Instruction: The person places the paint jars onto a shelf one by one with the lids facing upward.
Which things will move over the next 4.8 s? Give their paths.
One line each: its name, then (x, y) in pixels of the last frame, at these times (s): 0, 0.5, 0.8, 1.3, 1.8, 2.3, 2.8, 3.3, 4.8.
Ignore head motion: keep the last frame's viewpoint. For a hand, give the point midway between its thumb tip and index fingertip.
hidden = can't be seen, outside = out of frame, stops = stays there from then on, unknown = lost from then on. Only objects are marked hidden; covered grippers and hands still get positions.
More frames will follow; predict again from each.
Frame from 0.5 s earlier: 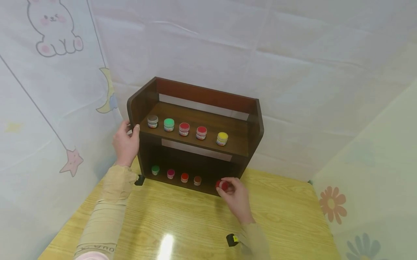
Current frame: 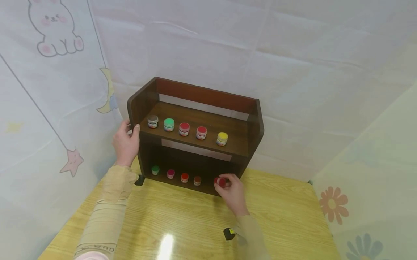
small paint jar with dark red lid: (221, 183) (218, 179) (217, 179) (216, 178) (213, 182) (213, 185) (213, 185) stops
right hand: (221, 183) (218, 179) (217, 179) (215, 179) (213, 183) stops

